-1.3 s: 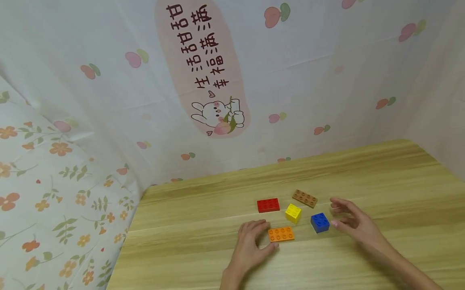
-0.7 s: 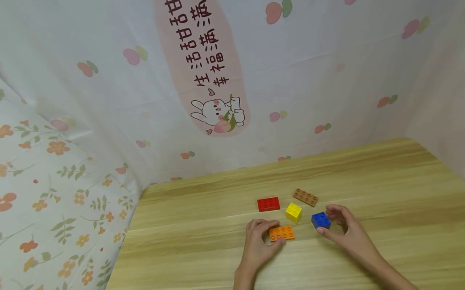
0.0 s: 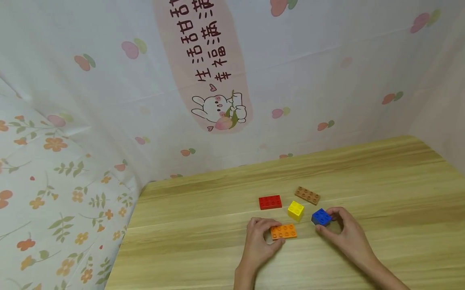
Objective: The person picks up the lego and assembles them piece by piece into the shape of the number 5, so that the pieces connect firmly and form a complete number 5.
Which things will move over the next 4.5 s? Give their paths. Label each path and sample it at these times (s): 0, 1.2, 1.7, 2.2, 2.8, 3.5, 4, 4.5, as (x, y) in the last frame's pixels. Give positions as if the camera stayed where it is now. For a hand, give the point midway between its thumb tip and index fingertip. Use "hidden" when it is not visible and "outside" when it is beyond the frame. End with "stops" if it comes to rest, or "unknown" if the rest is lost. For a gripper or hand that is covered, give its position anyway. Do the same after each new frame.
blue square lego brick: (321, 218) (301, 220) (297, 223) (295, 227) (294, 230) (292, 231) stops
right hand: (324, 220) (306, 221) (303, 225) (300, 228) (299, 231) (296, 233) (296, 232) (298, 229)

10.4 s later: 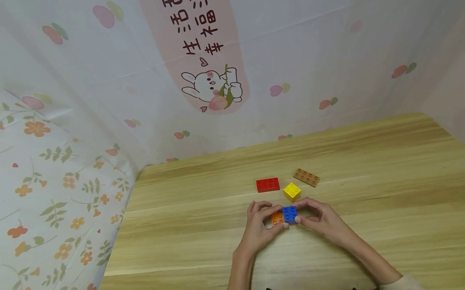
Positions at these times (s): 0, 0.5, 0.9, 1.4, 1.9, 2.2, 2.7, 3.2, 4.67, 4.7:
left hand: (289, 217) (288, 217) (288, 217) (289, 217) (285, 216) (271, 205) (262, 190) (264, 187) stops

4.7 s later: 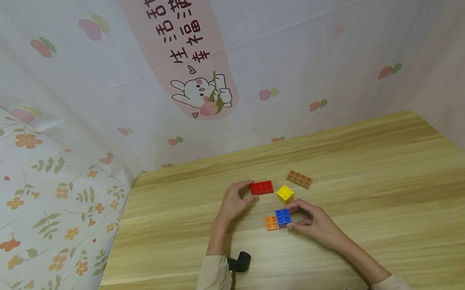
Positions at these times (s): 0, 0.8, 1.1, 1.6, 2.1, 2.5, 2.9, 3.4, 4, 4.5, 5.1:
red flat lego plate: (262, 188) (261, 187) (262, 189) (261, 189) (258, 188) (258, 190) (261, 196) (264, 203) (270, 207) (272, 209) (276, 212)
left hand: (258, 190) (257, 190) (258, 191) (259, 191) (255, 191) (254, 194) (256, 200) (260, 206) (265, 210) (267, 212) (271, 214)
right hand: (289, 218) (289, 218) (288, 218) (289, 219) (289, 219) (289, 219) (289, 219) (292, 213) (297, 210) (296, 210) (290, 212)

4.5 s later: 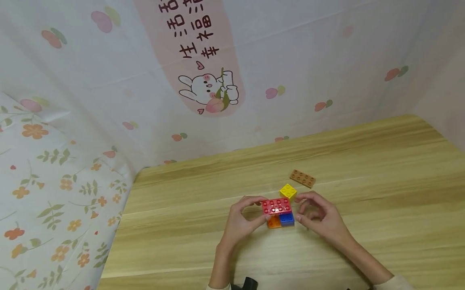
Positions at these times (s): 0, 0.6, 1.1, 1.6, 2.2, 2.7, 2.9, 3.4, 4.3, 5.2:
left hand: (271, 209) (275, 212) (275, 213) (275, 215) (277, 216) stops

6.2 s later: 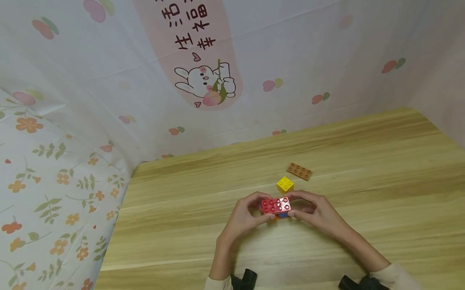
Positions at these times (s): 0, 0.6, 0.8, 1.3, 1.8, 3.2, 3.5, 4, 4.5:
left hand: (276, 209) (276, 209) (276, 209) (276, 209) (277, 209) (277, 209) (277, 210) (276, 211) (265, 200)

